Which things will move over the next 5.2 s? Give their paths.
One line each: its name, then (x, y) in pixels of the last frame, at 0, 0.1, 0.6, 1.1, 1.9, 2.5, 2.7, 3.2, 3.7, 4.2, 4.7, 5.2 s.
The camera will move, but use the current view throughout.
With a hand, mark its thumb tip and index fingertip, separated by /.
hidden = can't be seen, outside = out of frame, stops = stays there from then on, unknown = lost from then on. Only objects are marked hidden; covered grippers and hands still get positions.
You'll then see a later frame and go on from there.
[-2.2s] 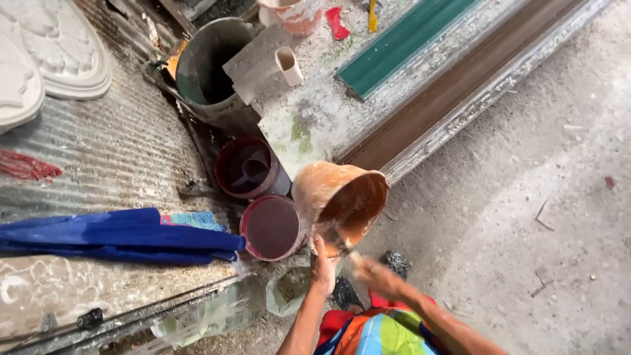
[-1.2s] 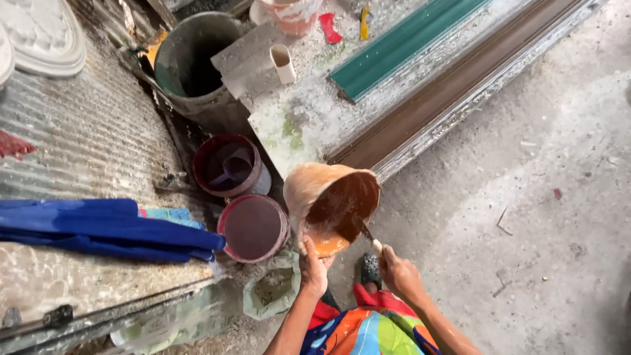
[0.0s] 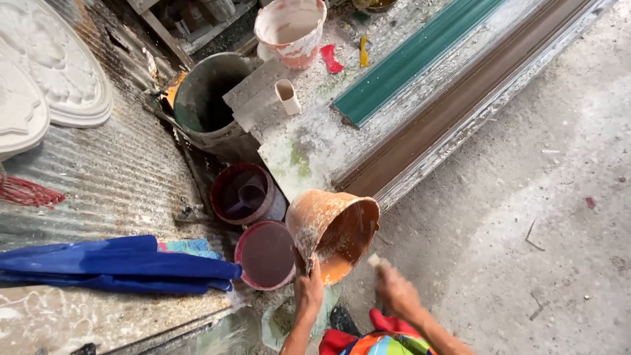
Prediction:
orange plastic bucket: (332, 234) (331, 235) (332, 235) (336, 227) (332, 219) (338, 221) (335, 223) (336, 225) (331, 231) (329, 235) (323, 238) (321, 239)
putty knife with wooden handle: (369, 256) (337, 279) (346, 258) (336, 264) (339, 264) (362, 247) (348, 267) (372, 242) (339, 278) (346, 280) (364, 269) (343, 276)
left hand: (315, 258)/(316, 292) (313, 261)/(314, 293) (314, 264)/(287, 252) (329, 269)/(334, 292) (327, 262)/(329, 280) (324, 263)/(329, 283) (327, 263)/(335, 287) (324, 266)/(336, 288) (317, 267)/(327, 282) (317, 273)/(322, 274) (315, 275)/(322, 275) (312, 274)/(316, 273)
right hand: (376, 276)/(375, 273) (357, 290)/(351, 294) (357, 277)/(353, 277) (352, 274)/(344, 284) (353, 280)/(348, 274) (369, 266)/(366, 255) (366, 279)/(358, 270) (375, 257)/(375, 261) (358, 289)/(357, 292) (360, 299)/(363, 296) (377, 304)/(376, 287) (357, 298)/(352, 286)

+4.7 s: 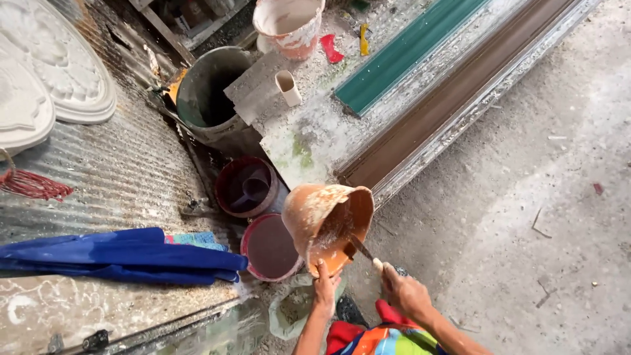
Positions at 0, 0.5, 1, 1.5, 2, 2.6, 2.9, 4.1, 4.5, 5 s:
orange plastic bucket: (327, 226) (325, 227) (330, 218) (336, 214) (340, 221) (338, 220) (337, 222) (345, 223) (345, 218) (355, 218)
putty knife with wooden handle: (369, 255) (348, 263) (359, 242) (336, 259) (374, 217) (320, 251) (317, 252) (339, 227) (340, 230) (346, 223)
left hand: (320, 262)/(327, 262) (317, 261)/(321, 261) (322, 268)/(329, 261) (320, 255)/(320, 262) (321, 255)/(304, 226) (315, 255)/(297, 227) (312, 258)/(293, 229) (306, 222)/(310, 198) (303, 215)/(309, 191) (317, 208)/(318, 185)
right hand: (383, 289)/(381, 273) (362, 283)/(357, 272) (369, 262)/(367, 249) (353, 272)/(346, 269) (374, 241)/(366, 227) (325, 262)/(330, 272) (329, 248)/(326, 258) (348, 234)/(347, 237) (345, 243)/(346, 243) (355, 231)/(349, 226)

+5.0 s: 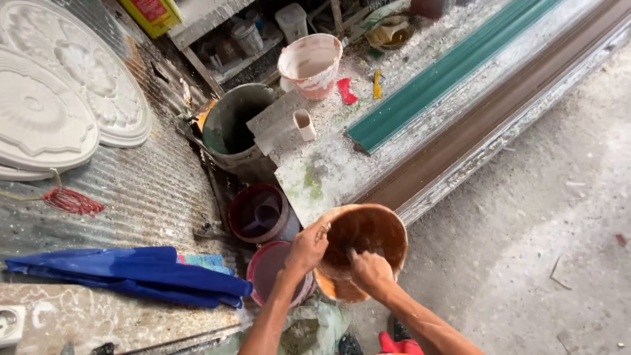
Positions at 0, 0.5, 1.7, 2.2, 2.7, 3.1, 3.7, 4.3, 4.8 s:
orange plastic bucket: (360, 249) (353, 254) (354, 261) (358, 261) (347, 261) (345, 263) (347, 261) stops
putty knife with wooden handle: (352, 254) (349, 241) (364, 265) (372, 258) (343, 285) (342, 288) (332, 287) (374, 266) (363, 302)
left hand: (324, 238)/(326, 216) (311, 267)/(312, 232) (331, 289)/(320, 261) (330, 290)/(324, 256) (323, 284)/(319, 249) (322, 288)/(318, 252) (325, 287)/(320, 252) (335, 287)/(316, 254) (334, 297)/(328, 276)
right hand: (360, 263)/(355, 257) (360, 257)/(349, 244) (367, 272)/(362, 275) (372, 271)/(368, 261) (346, 289)/(341, 295) (350, 292)/(352, 300) (337, 292)/(341, 297) (384, 286)/(385, 283) (382, 315)/(386, 322)

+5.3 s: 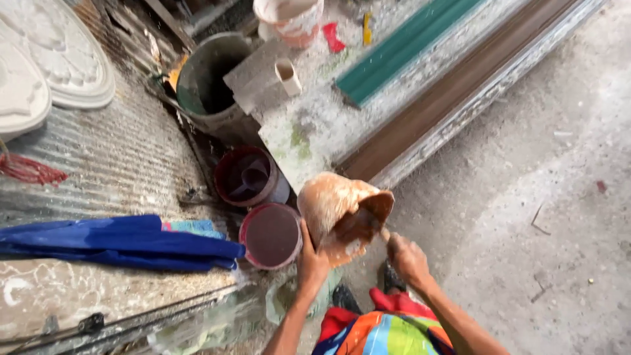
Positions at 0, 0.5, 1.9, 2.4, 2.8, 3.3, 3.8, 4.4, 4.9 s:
orange plastic bucket: (343, 216) (342, 213) (333, 205) (330, 206) (328, 205) (331, 207) (331, 210) (328, 206) (327, 207)
putty knife with wooden handle: (381, 230) (359, 250) (344, 234) (333, 237) (362, 217) (358, 228) (354, 239) (338, 248) (353, 237)
left hand: (321, 248)/(301, 221) (319, 243)/(301, 213) (320, 249)/(297, 231) (316, 253)/(295, 233) (318, 254)/(297, 233) (325, 256)/(307, 239) (321, 255)/(304, 240) (320, 254)/(326, 270) (312, 247)/(318, 245)
right hand: (387, 256)/(389, 250) (375, 261)/(377, 265) (356, 239)/(361, 238) (340, 243)/(345, 237) (369, 235)/(373, 229) (360, 247)/(365, 252) (354, 255)/(356, 261) (347, 259)/(349, 260) (363, 258)/(357, 251)

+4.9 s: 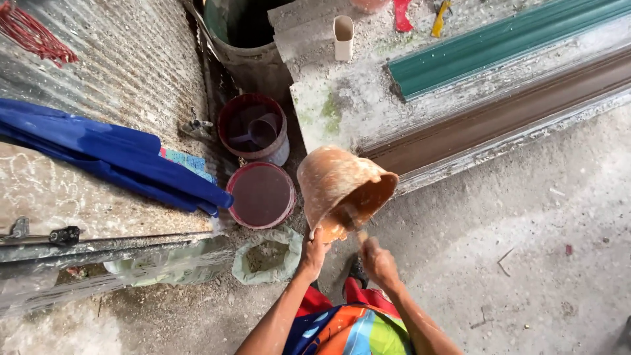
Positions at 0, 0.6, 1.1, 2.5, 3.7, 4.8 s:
orange plastic bucket: (344, 191) (340, 191) (346, 190) (271, 216) (311, 197) (277, 238)
putty knife with wooden handle: (358, 229) (345, 239) (378, 210) (318, 241) (365, 201) (345, 218)
left hand: (319, 226)/(320, 224) (314, 223)/(313, 221) (324, 229)/(307, 218) (285, 259)/(291, 252) (294, 227)/(275, 195) (227, 248)/(226, 256)
right hand: (361, 252)/(358, 243) (353, 261)/(354, 253) (378, 237)/(383, 226) (330, 261)/(329, 255) (375, 224)/(376, 213) (363, 235)/(359, 221)

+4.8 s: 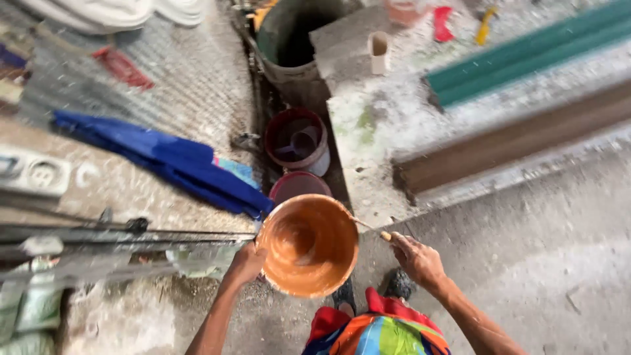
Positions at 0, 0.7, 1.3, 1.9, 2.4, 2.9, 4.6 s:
orange plastic bucket: (308, 245) (276, 271) (271, 282) (281, 266) (231, 268) (224, 292) (335, 262)
putty knife with wooden handle: (376, 231) (387, 220) (376, 203) (369, 247) (334, 247) (327, 244) (321, 238)
left hand: (262, 250)/(261, 258) (253, 312)/(257, 306) (258, 327)/(264, 320) (274, 307)/(264, 296) (240, 318)/(200, 320) (221, 345)/(188, 351) (294, 271)/(294, 261)
right hand: (394, 248)/(391, 234) (412, 236)/(397, 219) (406, 200)/(382, 199) (385, 252)/(394, 255) (353, 252)/(347, 250) (317, 270)/(318, 263) (331, 245)/(330, 243)

